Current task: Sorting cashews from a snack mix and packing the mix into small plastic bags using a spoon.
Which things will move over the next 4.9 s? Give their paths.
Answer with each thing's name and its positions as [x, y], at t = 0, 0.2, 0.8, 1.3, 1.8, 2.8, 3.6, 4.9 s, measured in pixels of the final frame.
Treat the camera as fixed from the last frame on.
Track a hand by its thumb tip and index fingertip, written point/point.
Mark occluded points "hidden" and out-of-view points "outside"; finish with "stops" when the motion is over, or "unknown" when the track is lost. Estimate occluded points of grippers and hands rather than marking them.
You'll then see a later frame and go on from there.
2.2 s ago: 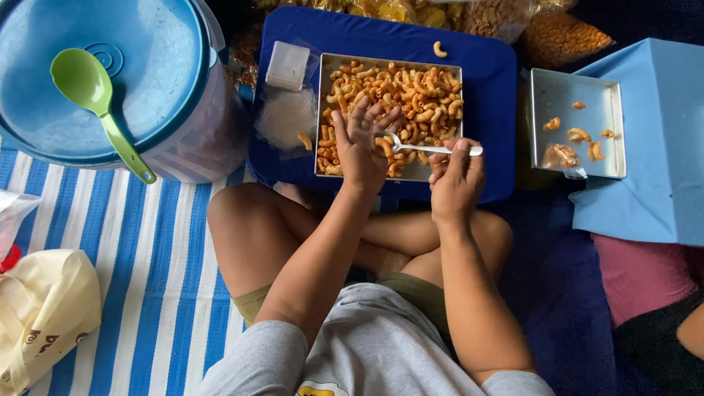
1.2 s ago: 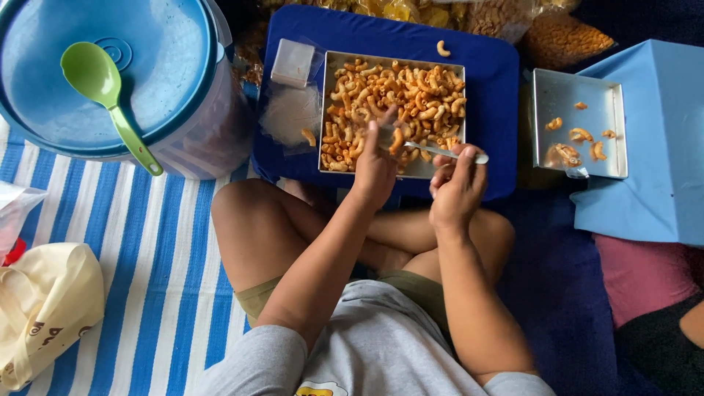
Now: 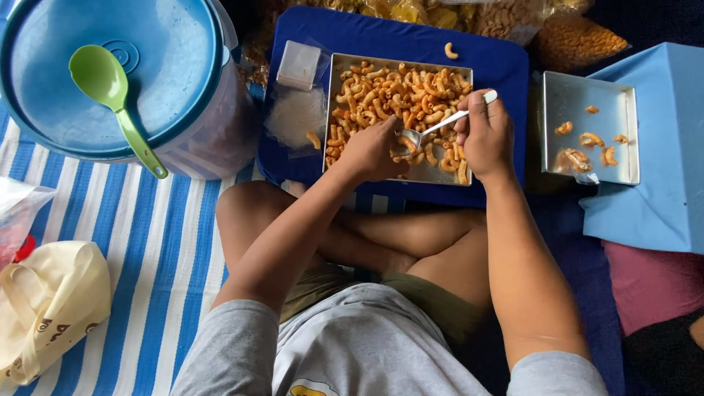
small metal spoon: [442, 122] [442, 119] [452, 157] [469, 142] [443, 116] [455, 147] [435, 121] [452, 102]
small clear plastic bag: [398, 145] [399, 144] [394, 132] [388, 130] [400, 141] [381, 127] [398, 135] [396, 121]
left hand: [413, 171]/[398, 133] [412, 166]/[403, 131] [399, 143]/[390, 114] [390, 140]/[381, 112] [412, 156]/[403, 121] [387, 145]/[377, 112] [407, 160]/[402, 116] [362, 107]/[380, 106]
right hand: [476, 93]/[461, 110] [470, 90]/[454, 108] [475, 137]/[466, 146] [514, 134]/[494, 136] [469, 84]/[452, 101] [491, 135]/[474, 139] [457, 95]/[443, 107] [496, 108]/[479, 100]

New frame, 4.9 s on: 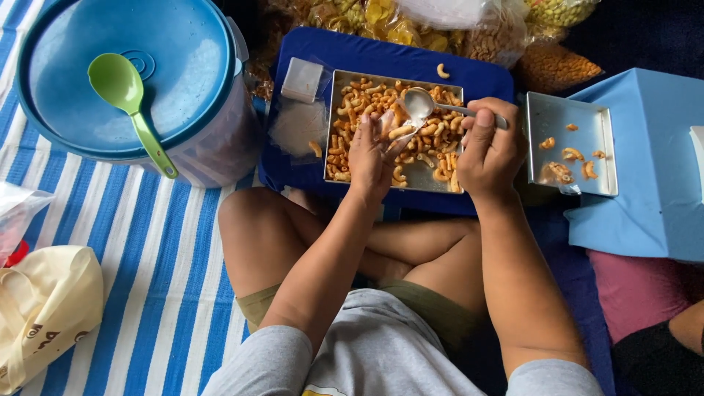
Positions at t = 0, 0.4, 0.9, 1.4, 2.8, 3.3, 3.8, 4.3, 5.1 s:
small metal spoon: [449, 108] [444, 113] [450, 167] [442, 165] [443, 126] [446, 126] [433, 132] [447, 127] [435, 147]
small clear plastic bag: [394, 131] [394, 134] [328, 134] [341, 141] [395, 142] [393, 142] [390, 150] [390, 143] [381, 144]
left hand: [362, 117]/[378, 117] [371, 114]/[380, 118] [311, 138]/[313, 131] [323, 143]/[325, 137] [370, 134]/[387, 131] [370, 135]/[386, 133] [374, 137]/[385, 134] [376, 134]/[382, 132] [374, 132]/[377, 132]
right hand: [488, 112]/[472, 106] [480, 109]/[461, 108] [475, 153]/[465, 160] [476, 157]/[460, 161] [470, 112]/[455, 117] [477, 120]/[457, 122] [457, 127]/[441, 132] [467, 133]/[456, 128] [459, 156]/[447, 151]

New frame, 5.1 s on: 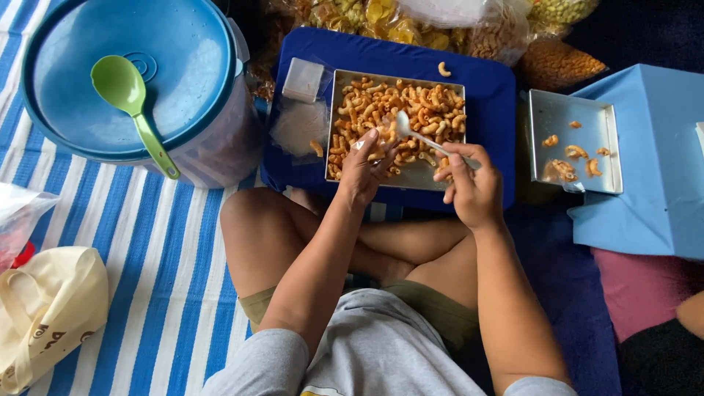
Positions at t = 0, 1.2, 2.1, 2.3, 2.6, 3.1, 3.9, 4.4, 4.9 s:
small metal spoon: [433, 144] [437, 132] [437, 164] [458, 155] [439, 131] [457, 131] [428, 145] [371, 139] [417, 120]
small clear plastic bag: [381, 142] [394, 142] [345, 144] [358, 146] [377, 150] [365, 146] [325, 138] [301, 140] [293, 143]
left hand: [374, 130]/[377, 131] [376, 130]/[388, 123] [329, 135]/[334, 127] [337, 135]/[347, 132] [357, 132]/[375, 131] [352, 134]/[363, 126] [315, 134]/[316, 130] [292, 132]/[295, 129] [284, 136]/[285, 132]
right hand: [457, 153]/[446, 147] [461, 135]/[456, 139] [464, 153]/[453, 163] [491, 143]/[475, 153] [468, 108]/[458, 125] [491, 114]/[477, 131] [458, 136]/[445, 146] [391, 137]/[385, 137] [439, 113]/[433, 117]

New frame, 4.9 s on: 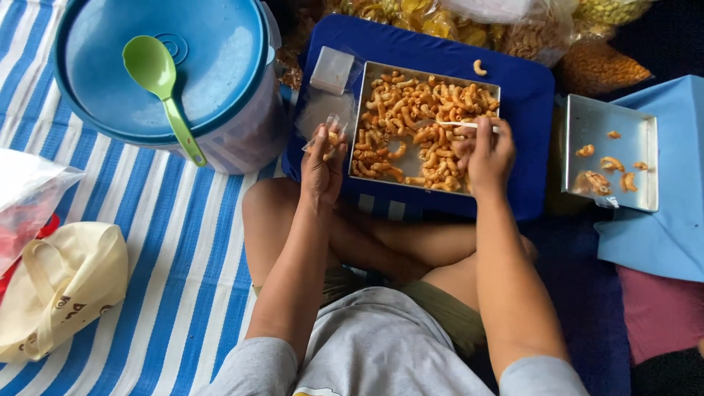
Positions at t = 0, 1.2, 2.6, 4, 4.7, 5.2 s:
small metal spoon: [460, 124] [416, 74] [470, 91] [526, 205] [621, 210] [580, 221]
small clear plastic bag: [329, 139] [334, 141] [401, 130] [453, 162] [595, 149] [585, 173]
left hand: [321, 131]/[322, 126] [329, 133]/[331, 127] [374, 119]/[404, 115] [431, 145]/[451, 150] [441, 195]/[450, 201] [394, 215]/[400, 219]
right hand: [485, 119]/[477, 123] [431, 48]/[429, 59] [492, 50]/[493, 72] [473, 159]/[478, 163] [616, 139]/[610, 146] [607, 181]/[601, 185]

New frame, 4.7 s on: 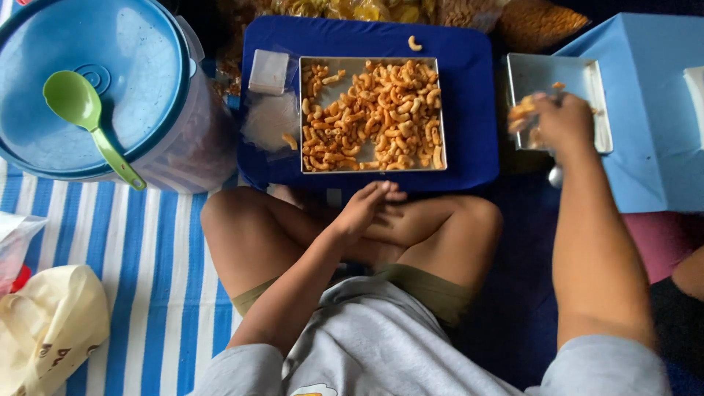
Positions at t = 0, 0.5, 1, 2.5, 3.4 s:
small metal spoon: [558, 167] [530, 183] [513, 208] [459, 189] [452, 192]
small clear plastic bag: [525, 112] [521, 137] stops
left hand: [383, 184]/[396, 189] [344, 213]/[354, 215] [359, 241]/[359, 238] [280, 138]/[275, 131] [287, 185]/[277, 160]
right hand: [540, 99]/[537, 107] [547, 140]/[542, 144] [495, 161]/[490, 175] [496, 174]/[476, 164] [489, 173]/[467, 164]

